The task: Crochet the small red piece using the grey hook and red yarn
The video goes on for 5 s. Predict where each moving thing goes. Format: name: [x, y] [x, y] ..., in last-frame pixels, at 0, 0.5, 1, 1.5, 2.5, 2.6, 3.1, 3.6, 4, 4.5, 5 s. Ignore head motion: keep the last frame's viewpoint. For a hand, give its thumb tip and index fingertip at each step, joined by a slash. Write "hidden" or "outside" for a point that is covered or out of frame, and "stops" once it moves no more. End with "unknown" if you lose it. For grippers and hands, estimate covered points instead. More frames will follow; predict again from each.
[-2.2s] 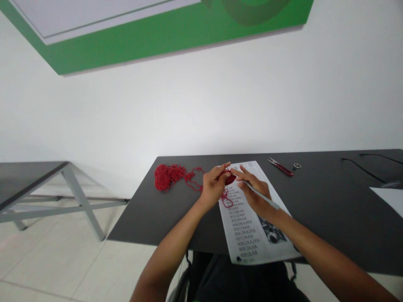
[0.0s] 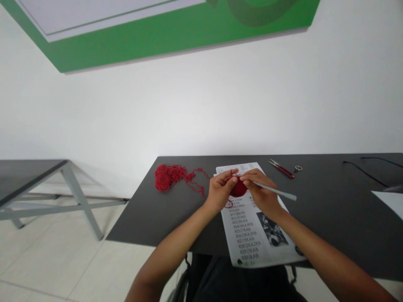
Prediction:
grey crochet hook: [266, 187] [264, 190] [265, 190] [265, 179] [273, 181] [272, 182] [257, 198] [255, 201] [260, 194] [261, 194] [266, 191]
small red crochet piece: [238, 187] [233, 188] [227, 190] [236, 187] [236, 187] [236, 187] [238, 187] [238, 186] [235, 186] [237, 188] [232, 180]
left hand: [238, 179]/[238, 171] [232, 179]/[235, 170] [225, 178]/[231, 174] [239, 182]/[237, 173] [240, 181]/[239, 173] [240, 182]/[239, 174] [239, 182]/[239, 170] [240, 182]/[239, 168] [240, 185]/[237, 169] [237, 178]/[238, 169] [232, 175]/[234, 166]
right hand: [244, 181]/[239, 181] [247, 186]/[240, 186] [250, 187]/[245, 191] [253, 175]/[249, 176] [250, 178]/[246, 180] [248, 179]/[244, 180] [239, 185]/[235, 183] [240, 186]/[235, 182] [241, 183]/[235, 182] [241, 184]/[235, 181] [246, 185]/[239, 181]

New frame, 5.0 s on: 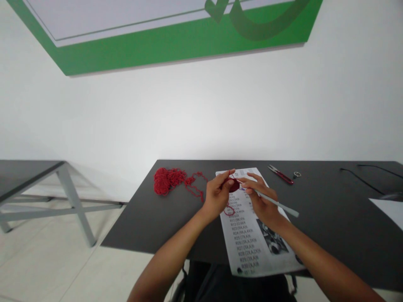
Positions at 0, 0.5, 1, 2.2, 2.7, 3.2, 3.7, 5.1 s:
grey crochet hook: [266, 197] [261, 178] [266, 194] [269, 189] [266, 184] [267, 185] [269, 184] [256, 205]
small red crochet piece: [232, 185] [238, 189] [240, 190] [234, 194] [229, 197] [237, 191] stops
left hand: [232, 180]/[235, 171] [237, 183]/[238, 177] [244, 191]/[238, 174] [234, 184]/[236, 176] [229, 187]/[234, 181] [242, 187]/[239, 181] [242, 188]/[239, 177] [241, 185]/[240, 175]
right hand: [246, 190]/[240, 186] [254, 176]/[249, 180] [246, 185]/[240, 182] [250, 187]/[243, 185] [258, 182]/[248, 187] [249, 181]/[244, 181] [252, 182]/[246, 184] [242, 190]/[237, 185]

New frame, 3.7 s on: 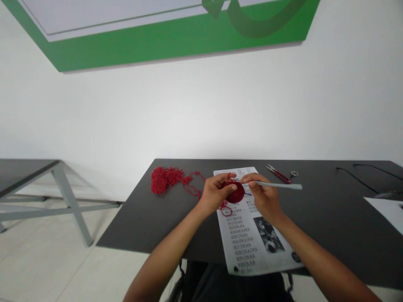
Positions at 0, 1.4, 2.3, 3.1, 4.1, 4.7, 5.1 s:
grey crochet hook: [266, 184] [253, 205] [258, 195] [259, 181] [261, 188] [259, 194] [261, 193]
small red crochet piece: [235, 192] [237, 192] [227, 183] [230, 186] [236, 190] [231, 191] [228, 192]
left hand: [239, 187]/[236, 177] [238, 184]/[237, 174] [227, 177]/[229, 170] [230, 180]/[232, 174] [236, 183]/[234, 174] [232, 183]/[233, 173] [228, 183]/[231, 170]
right hand: [249, 181]/[244, 183] [240, 189]/[234, 184] [241, 186]/[237, 185] [249, 177]/[242, 182] [243, 182]/[237, 182] [240, 188]/[239, 188] [245, 189]/[241, 189]

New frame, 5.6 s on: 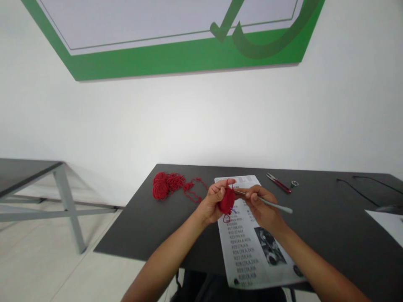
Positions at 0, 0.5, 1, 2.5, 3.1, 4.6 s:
grey crochet hook: [263, 200] [260, 195] [265, 191] [254, 215] [261, 209] [263, 193]
small red crochet piece: [227, 200] [231, 201] [237, 200] [237, 199] [232, 196] [236, 196]
left hand: [225, 189]/[233, 182] [229, 191]/[234, 183] [239, 193]/[238, 183] [239, 193]/[237, 181] [233, 189]/[234, 180] [235, 191]/[236, 183]
right hand: [252, 196]/[246, 199] [252, 188]/[248, 193] [248, 187]/[246, 187] [239, 198]/[233, 194] [240, 198]/[237, 197] [249, 188]/[242, 190]

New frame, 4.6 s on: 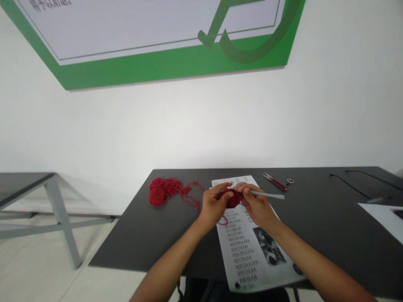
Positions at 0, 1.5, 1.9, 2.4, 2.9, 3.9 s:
grey crochet hook: [258, 193] [260, 206] [259, 201] [260, 193] [263, 193] [250, 216]
small red crochet piece: [232, 198] [223, 202] [223, 203] [231, 200] stops
left hand: [232, 193]/[232, 185] [223, 193]/[227, 183] [219, 193]/[227, 186] [235, 194]/[231, 183] stops
right hand: [244, 189]/[238, 192] [242, 202]/[237, 202] [247, 195]/[242, 201] [244, 189]/[240, 186] [246, 189]/[242, 191] [236, 201]/[230, 196]

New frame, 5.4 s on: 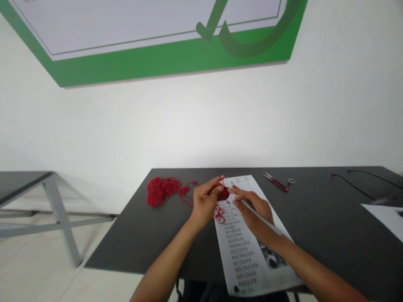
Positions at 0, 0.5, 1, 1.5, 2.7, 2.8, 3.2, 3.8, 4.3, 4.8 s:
grey crochet hook: [256, 213] [259, 200] [259, 195] [261, 214] [263, 204] [260, 199] [263, 198] [267, 194] [268, 214] [255, 227]
small red crochet piece: [223, 193] [223, 194] [232, 199] [233, 205] [222, 205] [223, 207] [232, 204] [232, 204] stops
left hand: [223, 185]/[223, 178] [223, 184]/[223, 179] [232, 196]/[232, 185] [233, 194]/[233, 186] [220, 193]/[227, 189] [221, 194]/[228, 189] [234, 197]/[231, 187] [236, 197]/[232, 187] [233, 195]/[233, 187] [232, 195]/[234, 187]
right hand: [234, 200]/[234, 199] [244, 190]/[240, 195] [245, 190]/[239, 191] [239, 201]/[232, 199] [248, 200]/[241, 204] [249, 195]/[243, 202] [246, 194]/[240, 193] [247, 191]/[242, 193] [240, 202]/[236, 201] [235, 205]/[229, 202]

